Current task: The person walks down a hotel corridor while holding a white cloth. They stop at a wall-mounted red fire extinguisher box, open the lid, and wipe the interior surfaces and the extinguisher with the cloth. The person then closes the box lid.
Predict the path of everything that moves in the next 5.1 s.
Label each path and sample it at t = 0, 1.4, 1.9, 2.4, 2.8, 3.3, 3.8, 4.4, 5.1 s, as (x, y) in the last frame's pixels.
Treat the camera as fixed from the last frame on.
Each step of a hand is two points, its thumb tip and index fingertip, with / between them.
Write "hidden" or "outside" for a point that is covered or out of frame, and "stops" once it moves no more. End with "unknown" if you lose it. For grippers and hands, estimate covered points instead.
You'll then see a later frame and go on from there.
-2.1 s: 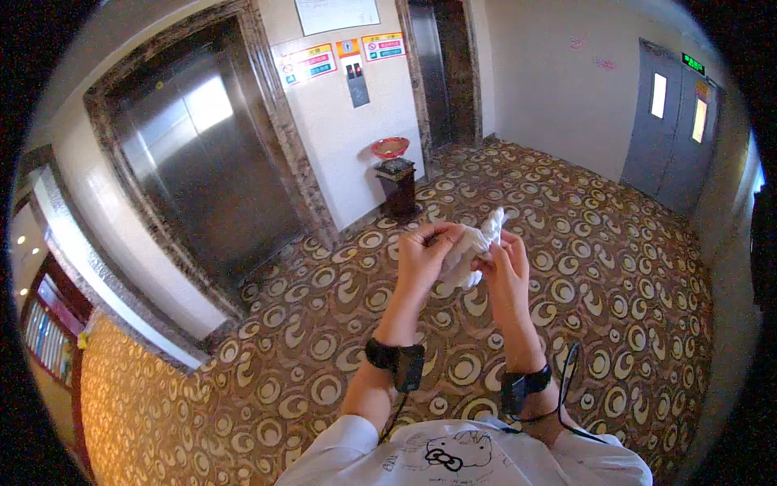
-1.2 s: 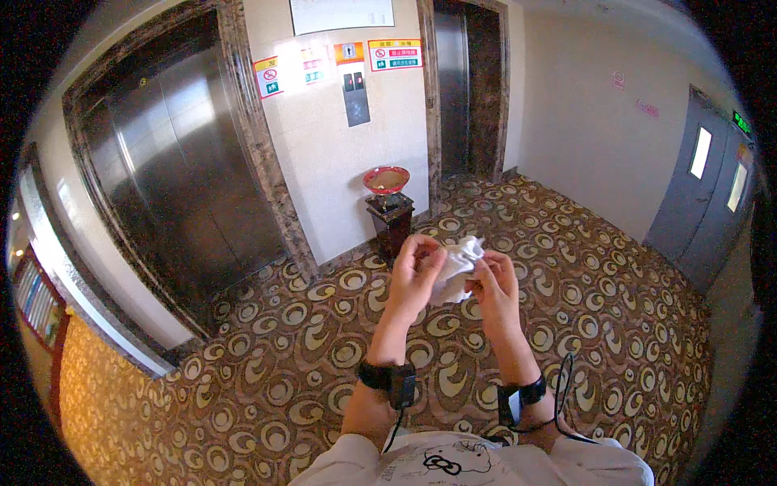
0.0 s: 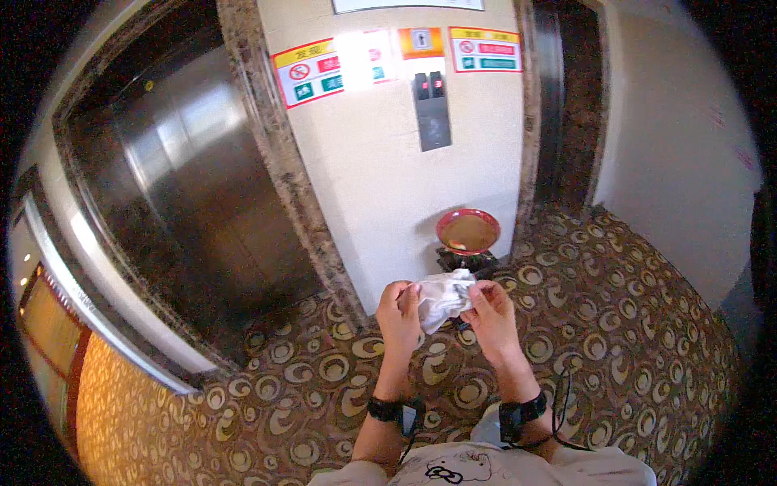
white cloth: (444, 296) (503, 169) (464, 167) (440, 165) (436, 166) (436, 168) (444, 166) (498, 173) (596, 181)
left hand: (415, 288)/(411, 292) (492, 164)/(489, 162) (454, 158)/(453, 155) (434, 160)/(431, 160) (428, 163)/(428, 164) (428, 162)/(427, 166) (436, 165)/(437, 167) (493, 170)/(490, 169) (591, 181)/(586, 182)
right hand: (473, 289)/(475, 289) (504, 173)/(509, 167) (467, 170)/(469, 162) (442, 169)/(449, 165) (436, 173)/(444, 167) (436, 173)/(442, 168) (444, 169)/(450, 165) (497, 180)/(503, 176) (598, 185)/(600, 183)

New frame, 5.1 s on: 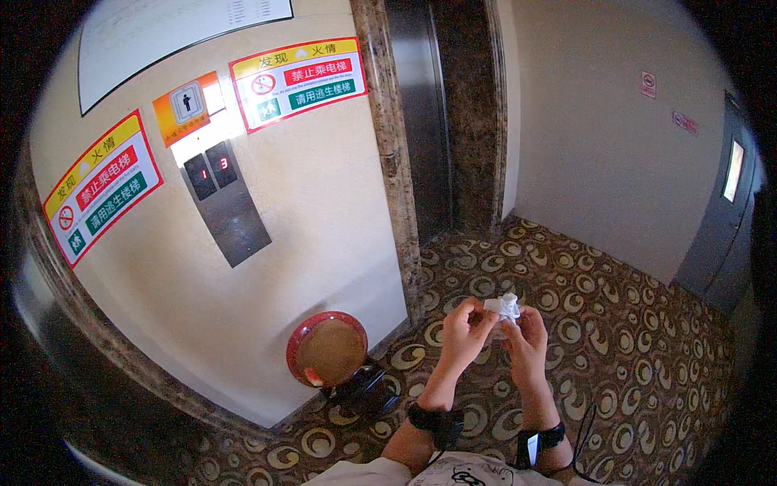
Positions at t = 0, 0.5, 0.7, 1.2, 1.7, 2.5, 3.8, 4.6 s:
white cloth: (505, 310) (506, 295) (491, 272) (388, 241) (357, 239) (376, 230) (353, 280) hidden
left hand: (494, 312)/(483, 316) (501, 299)/(492, 292) (485, 280)/(478, 271) (380, 246)/(379, 238) (349, 240)/(348, 242) (371, 233)/(367, 237) (367, 286)/(354, 282) unknown
right hand: (508, 321)/(513, 312) (508, 308)/(508, 302) (493, 288)/(494, 283) (392, 252)/(392, 248) (364, 248)/(361, 245) (385, 238)/(379, 233) (365, 277)/(354, 280) unknown

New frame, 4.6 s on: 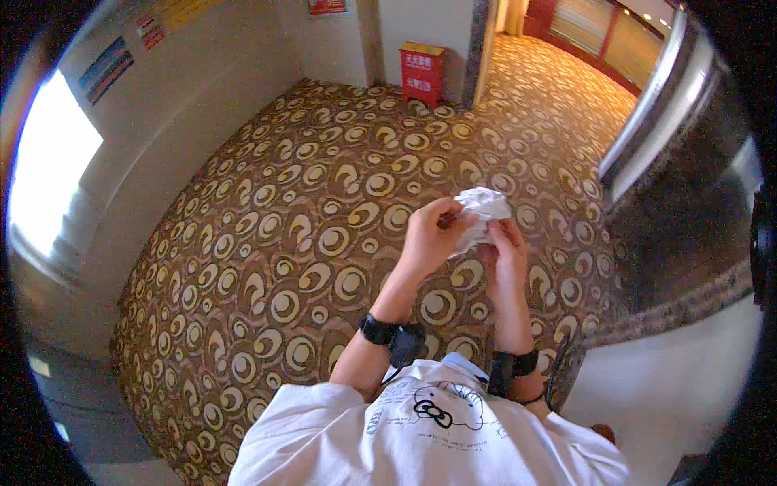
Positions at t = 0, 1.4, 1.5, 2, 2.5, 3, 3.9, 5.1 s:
white cloth: (481, 214) (470, 60) (467, 57) (446, 35) (433, 30) (436, 26) (397, 25) (405, 35)
left hand: (470, 218)/(459, 218) (465, 52)/(465, 58) (461, 49)/(461, 54) (436, 25)/(436, 31) (430, 24)/(426, 26) (434, 25)/(432, 25) (395, 20)/(394, 21) (400, 28)/(401, 31)
right hand: (493, 222)/(490, 215) (477, 56)/(475, 58) (474, 53)/(472, 55) (456, 33)/(456, 36) (437, 29)/(435, 32) (440, 25)/(438, 28) (403, 25)/(401, 29) (411, 37)/(411, 41)

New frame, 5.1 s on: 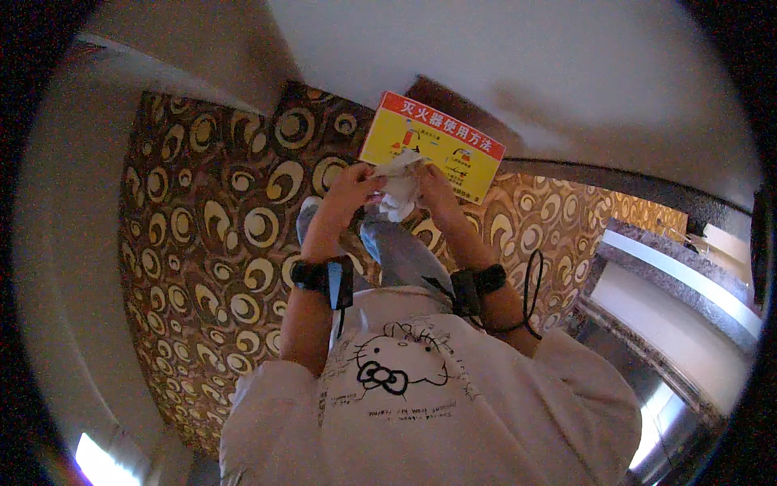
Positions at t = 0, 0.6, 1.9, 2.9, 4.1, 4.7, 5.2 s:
white cloth: (399, 183) (380, 149) (486, 462) outside (322, 457) (336, 483) outside
left hand: (386, 174)/(385, 177) (357, 139)/(360, 140) (495, 461)/(501, 455) outside (328, 468)/(323, 464) outside outside
right hand: (418, 167)/(415, 169) (410, 139)/(402, 137) (481, 472)/(482, 464) outside (311, 457)/(311, 450) (321, 481)/(321, 477) outside

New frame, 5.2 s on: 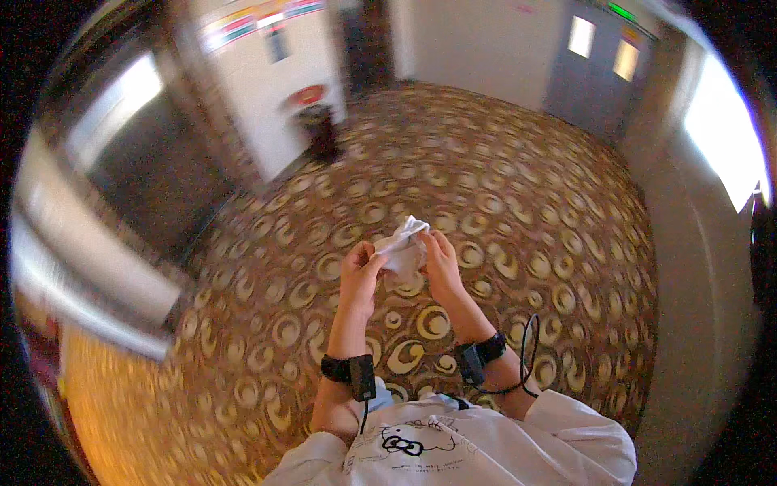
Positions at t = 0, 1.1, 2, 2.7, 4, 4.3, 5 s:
white cloth: (404, 248) (141, 414) (101, 419) (89, 437) (67, 416) (66, 408) hidden
left hand: (383, 254)/(376, 252) (132, 426)/(136, 428) (99, 431)/(101, 435) (87, 445)/(88, 449) unknown
right hand: (424, 230)/(416, 237) (136, 393)/(142, 398) (93, 410)/(99, 413) (86, 431)/(88, 432) (64, 410)/(66, 410) (63, 401)/(66, 400) unknown

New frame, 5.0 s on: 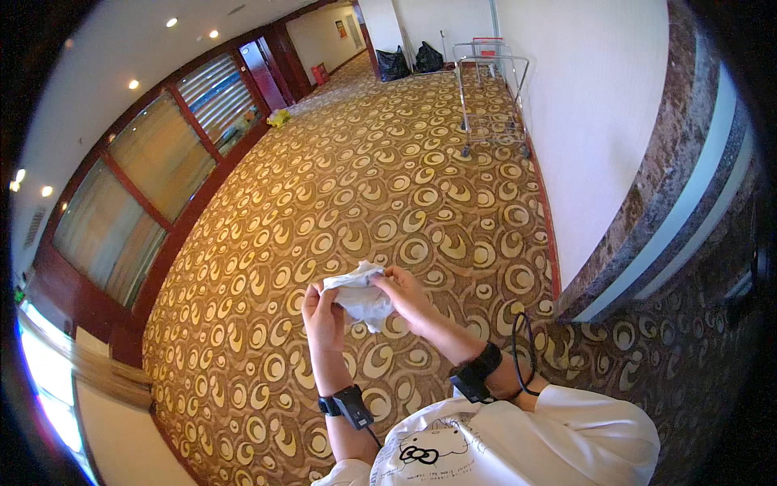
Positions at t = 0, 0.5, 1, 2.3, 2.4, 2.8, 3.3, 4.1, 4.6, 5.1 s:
white cloth: (361, 295) (371, 186) (378, 142) (225, 160) (221, 158) (197, 157) (177, 167) (154, 190) (180, 148) (205, 131)
left hand: (330, 288)/(328, 288) (351, 181)/(345, 184) (364, 137)/(358, 138) (216, 161)/(216, 163) (213, 160)/(213, 162) (193, 158)/(196, 158) (173, 170)/(171, 173) (149, 194)/(150, 193) (174, 151)/(175, 152) (201, 132)/(201, 132)
right hand: (374, 275)/(375, 279) (382, 174)/(383, 179) (387, 133)/(386, 138) (223, 154)/(221, 160) (217, 152)/(215, 158) (192, 153)/(191, 159) (179, 162)/(175, 165) (154, 186)/(154, 188) (183, 145)/(183, 145) (207, 128)/(209, 124)

